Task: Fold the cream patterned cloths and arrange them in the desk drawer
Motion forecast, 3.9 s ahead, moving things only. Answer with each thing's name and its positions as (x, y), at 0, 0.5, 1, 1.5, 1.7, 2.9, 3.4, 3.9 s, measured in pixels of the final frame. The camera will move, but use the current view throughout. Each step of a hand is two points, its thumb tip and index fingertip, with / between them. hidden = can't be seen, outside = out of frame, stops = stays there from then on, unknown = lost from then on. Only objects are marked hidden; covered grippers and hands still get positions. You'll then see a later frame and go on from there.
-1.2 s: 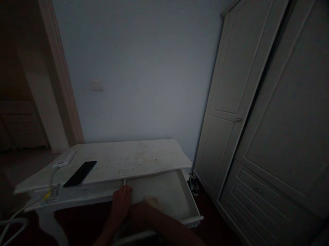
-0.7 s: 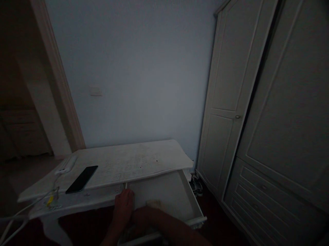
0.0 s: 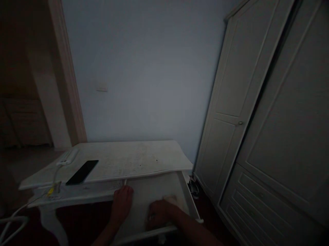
cream patterned cloth: (166, 207) (154, 205) (166, 196) (158, 195) (148, 198) (162, 217) (139, 217) (164, 215)
right hand: (147, 229)/(148, 224) (129, 233)/(131, 225) (163, 196)/(161, 186) (148, 189)/(150, 182) (135, 202)/(136, 192) (154, 225)/(155, 221) (125, 234)/(121, 223) (159, 238)/(155, 208)

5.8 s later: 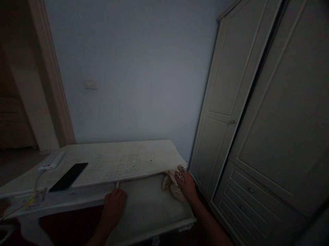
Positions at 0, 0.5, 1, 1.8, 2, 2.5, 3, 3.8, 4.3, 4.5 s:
cream patterned cloth: (174, 183) (179, 194) (174, 183) (174, 180) (172, 183) (168, 182) (167, 192) (151, 197) (142, 193) (132, 208)
right hand: (177, 176)/(177, 171) (180, 190)/(181, 182) (175, 175)/(176, 171) (165, 181)/(163, 179) (167, 193)/(163, 185) (167, 188)/(161, 179) (168, 210)/(161, 195) (153, 215)/(144, 196) (143, 209)/(137, 188) (127, 224)/(119, 205)

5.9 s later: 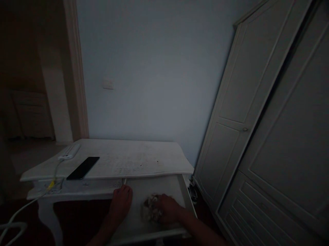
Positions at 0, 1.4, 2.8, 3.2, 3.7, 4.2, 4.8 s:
cream patterned cloth: hidden (165, 196) (138, 223) (175, 220) (139, 228) (159, 228) (146, 232)

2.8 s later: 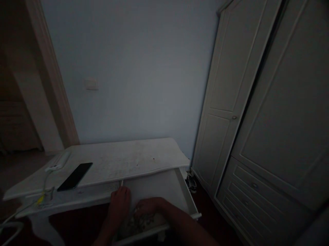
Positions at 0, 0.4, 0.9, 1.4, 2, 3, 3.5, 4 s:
cream patterned cloth: (140, 221) (175, 212) (141, 226) (160, 223) (147, 229) (146, 230) (153, 229) (141, 232)
right hand: (134, 220)/(136, 221) (174, 209)/(168, 205) outside/(122, 234) outside/(157, 220) (140, 242)/(138, 241) outside (139, 241)/(139, 238) (127, 239)/(129, 230)

